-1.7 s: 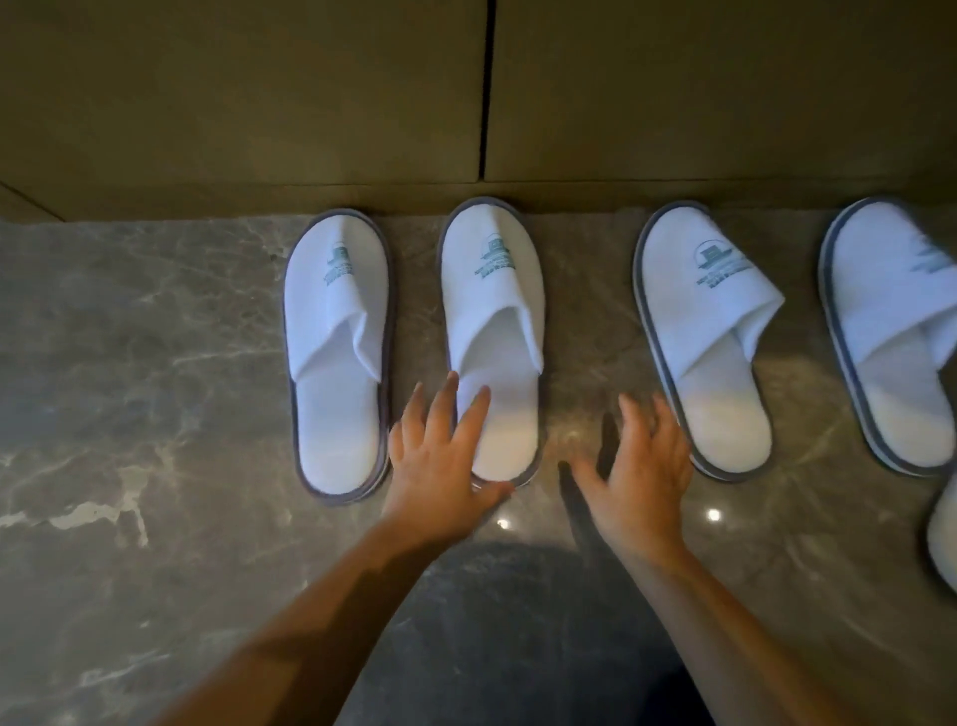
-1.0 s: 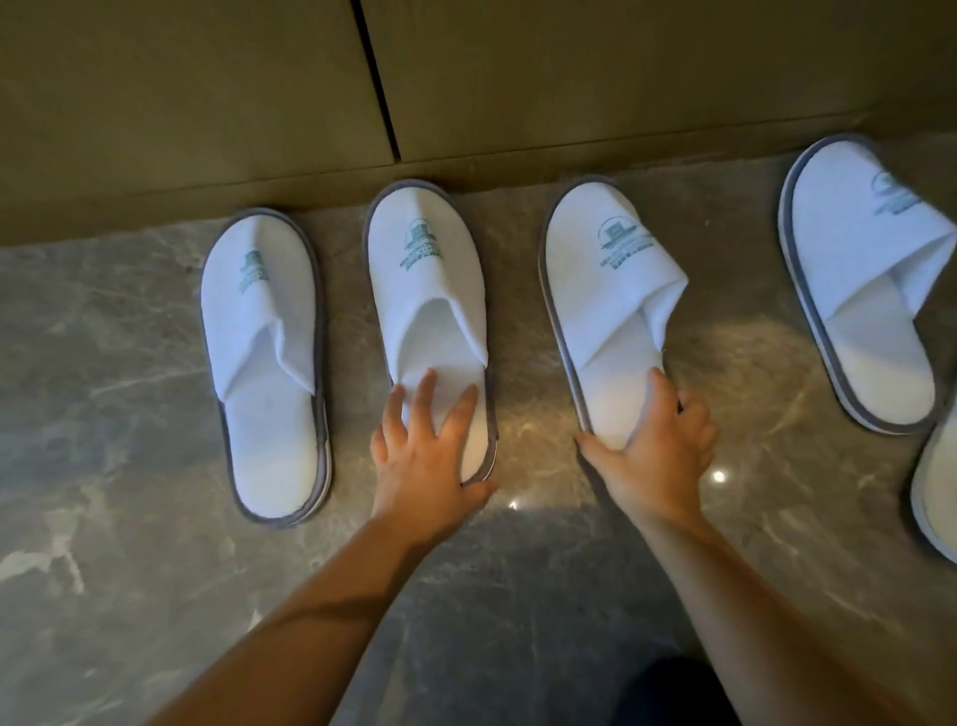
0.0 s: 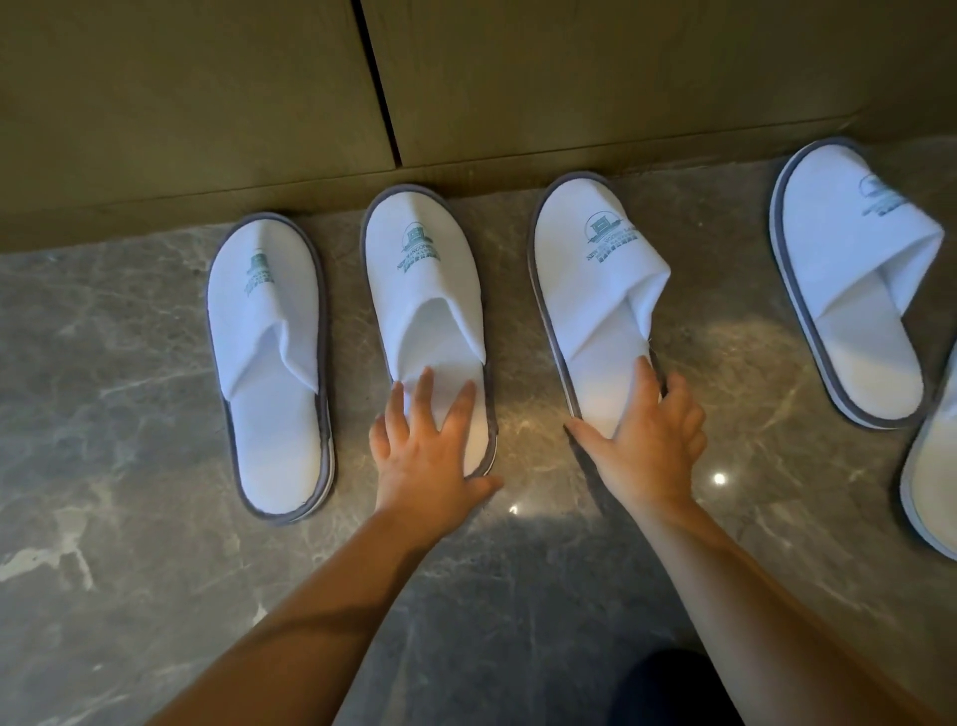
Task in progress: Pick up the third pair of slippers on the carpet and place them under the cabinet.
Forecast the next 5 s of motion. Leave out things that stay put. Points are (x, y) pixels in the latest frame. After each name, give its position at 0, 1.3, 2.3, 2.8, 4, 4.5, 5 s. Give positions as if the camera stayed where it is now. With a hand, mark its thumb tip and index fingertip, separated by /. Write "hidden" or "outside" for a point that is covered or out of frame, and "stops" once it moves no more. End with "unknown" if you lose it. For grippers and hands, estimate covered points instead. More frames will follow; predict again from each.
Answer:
all-white slipper: (933, 472) outside outside outside outside outside hidden
left hand: (505, 471)/(465, 375) outside outside outside outside outside unknown
right hand: (566, 419)/(635, 355) outside outside outside outside outside unknown

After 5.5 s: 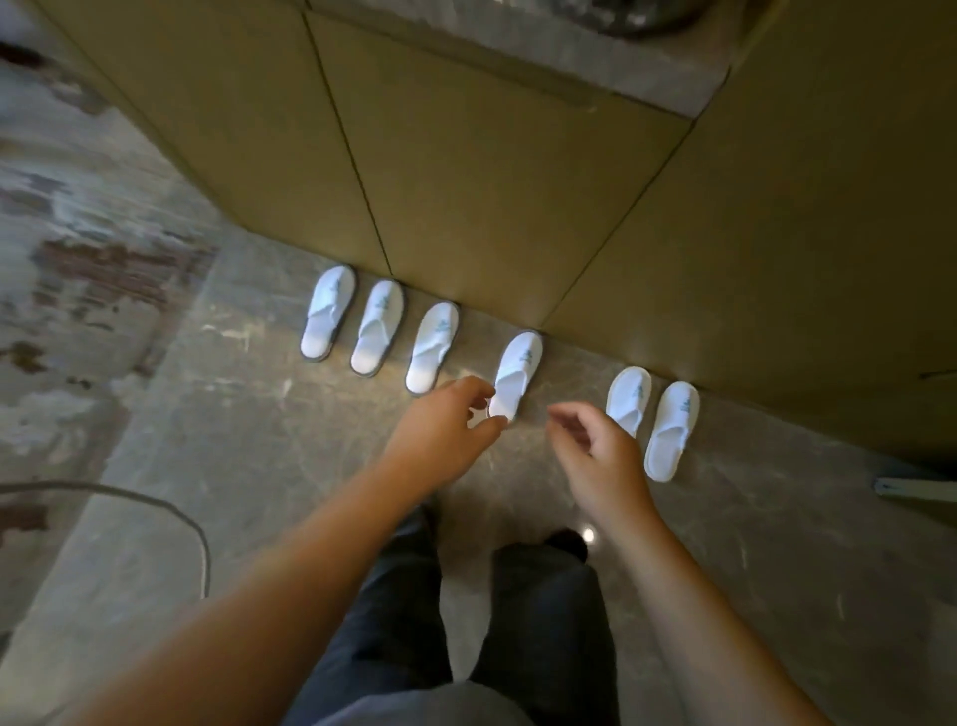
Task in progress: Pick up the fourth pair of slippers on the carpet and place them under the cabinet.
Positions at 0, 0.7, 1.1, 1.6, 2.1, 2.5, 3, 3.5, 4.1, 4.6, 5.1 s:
left hand: (506, 411)/(495, 386) outside outside outside outside outside outside outside outside outside outside
right hand: (541, 420)/(536, 408) outside outside outside outside outside outside outside outside outside outside

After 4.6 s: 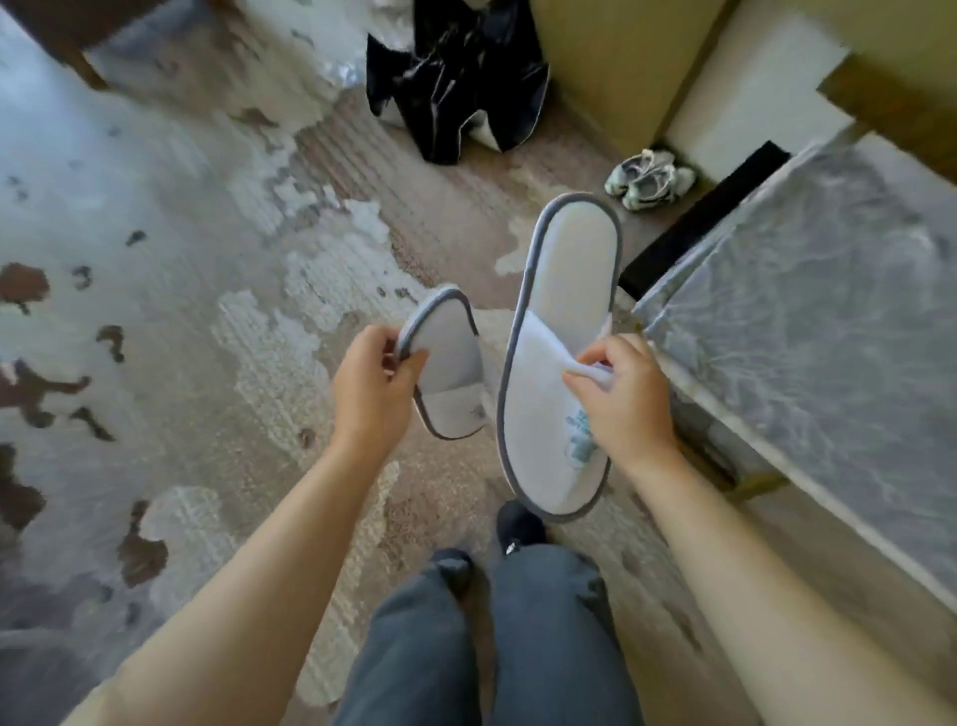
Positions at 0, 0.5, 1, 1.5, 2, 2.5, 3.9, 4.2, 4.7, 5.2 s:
white slipper with gray trim: (447, 364) outside hidden hidden hidden hidden outside outside outside outside
white slipper with gray trim: (558, 356) outside hidden hidden hidden hidden outside stops
left hand: (417, 341)/(410, 348) outside unknown
right hand: (570, 370)/(577, 370) outside unknown

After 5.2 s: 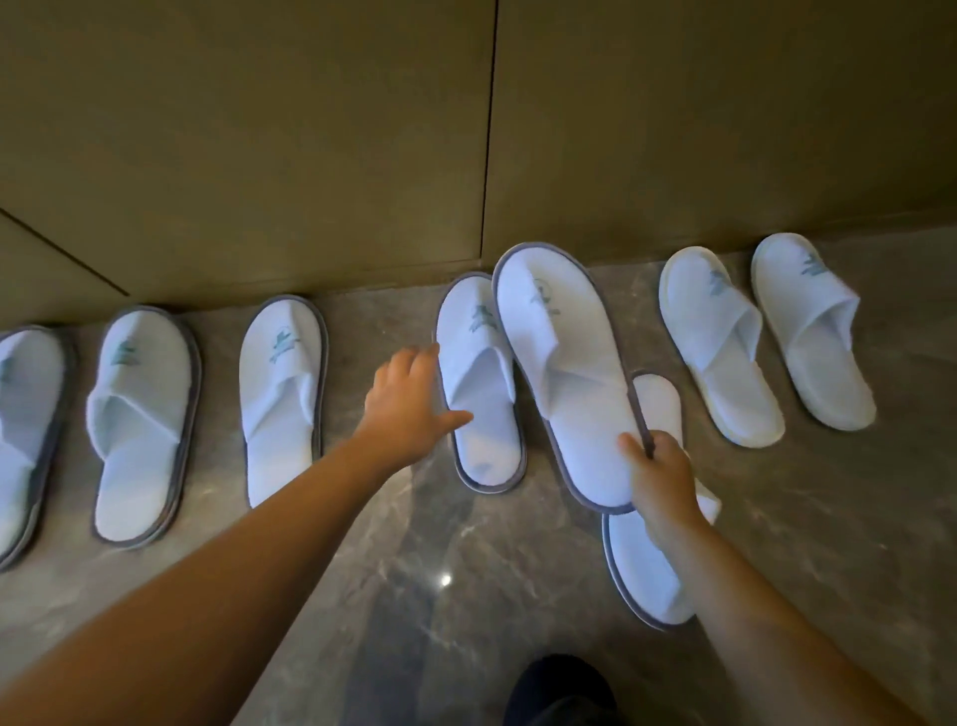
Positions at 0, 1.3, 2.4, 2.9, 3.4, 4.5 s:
white slipper with gray trim: (480, 382) (467, 368) (475, 374) (466, 382) stops
white slipper with gray trim: (570, 376) (547, 370) (567, 370) (403, 386) (385, 389) (402, 383)
left hand: (468, 408)/(429, 340) (335, 483)/(270, 428) (497, 483)/(486, 421) (346, 472)/(302, 419) (332, 496)/(264, 437) (329, 496)/(269, 440)
right hand: (620, 432)/(620, 452) (456, 463)/(490, 411) (571, 414)/(604, 412) (430, 437)/(451, 430) (357, 484)/(407, 410) (374, 482)/(411, 415)

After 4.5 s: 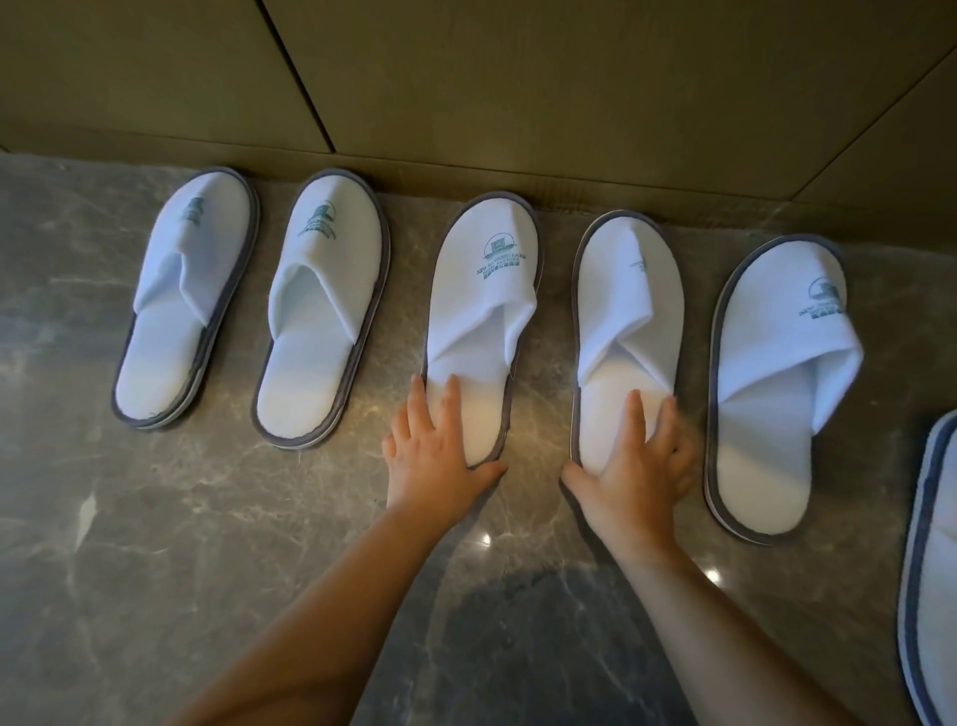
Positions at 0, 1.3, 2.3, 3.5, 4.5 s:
white slipper with gray trim: (778, 386) (795, 372) (803, 373) stops
white slipper with gray trim: (933, 569) (933, 569) (933, 569) outside (954, 504)
left hand: (505, 458)/(453, 370) (654, 507)/(655, 407) (717, 503)/(694, 393) outside/(951, 442) outside
right hand: (562, 458)/(630, 390) (715, 472)/(813, 422) (883, 479)/(923, 443) outside outside

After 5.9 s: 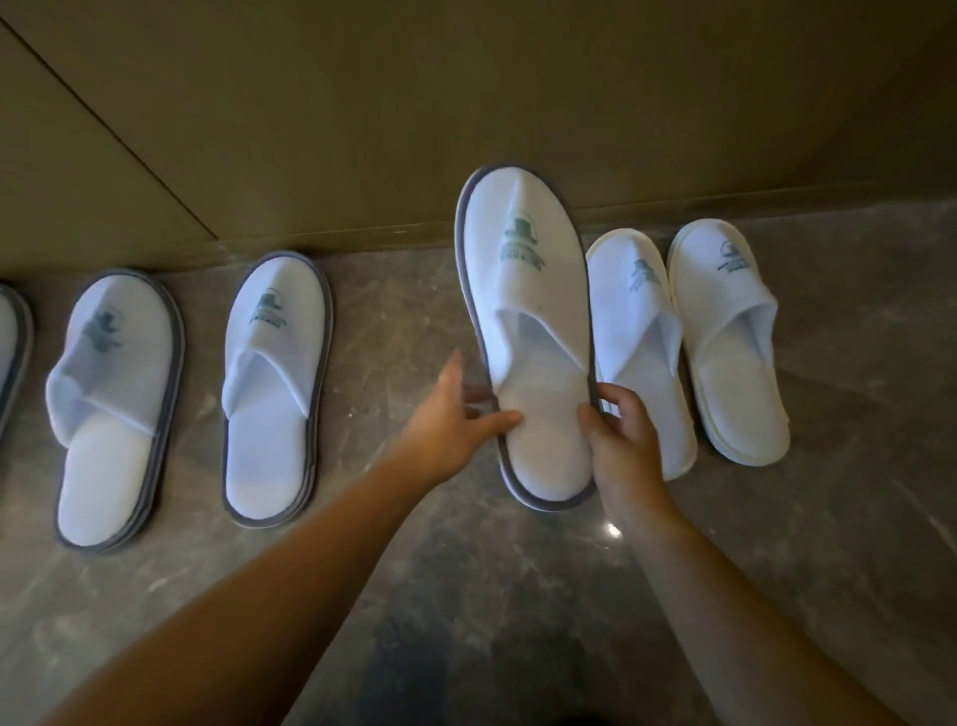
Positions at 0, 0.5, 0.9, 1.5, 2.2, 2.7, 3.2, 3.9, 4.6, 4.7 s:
all-white slipper: (641, 352) (641, 352) (641, 352) (641, 352) (641, 352) (641, 352) (633, 346) (556, 346) stops
white slipper with gray trim: (529, 337) (478, 340) (445, 363) (435, 360) (417, 358) stops
left hand: (520, 413)/(462, 347) (468, 411)/(440, 361) (329, 490)/(289, 402) (329, 503)/(266, 417) (324, 505)/(275, 420) (396, 500)/(375, 401) (456, 498)/(439, 405) (458, 496)/(440, 405) (516, 464)/(494, 377) (551, 466)/(532, 371)
right hand: (576, 400)/(581, 383) (458, 470)/(523, 374) (425, 482)/(478, 401) (399, 472)/(446, 391) (382, 471)/(417, 398) (461, 451)/(511, 385) (608, 454)/(661, 399) (537, 456)/(581, 397) (530, 442)/(589, 388) (563, 422)/(618, 382)

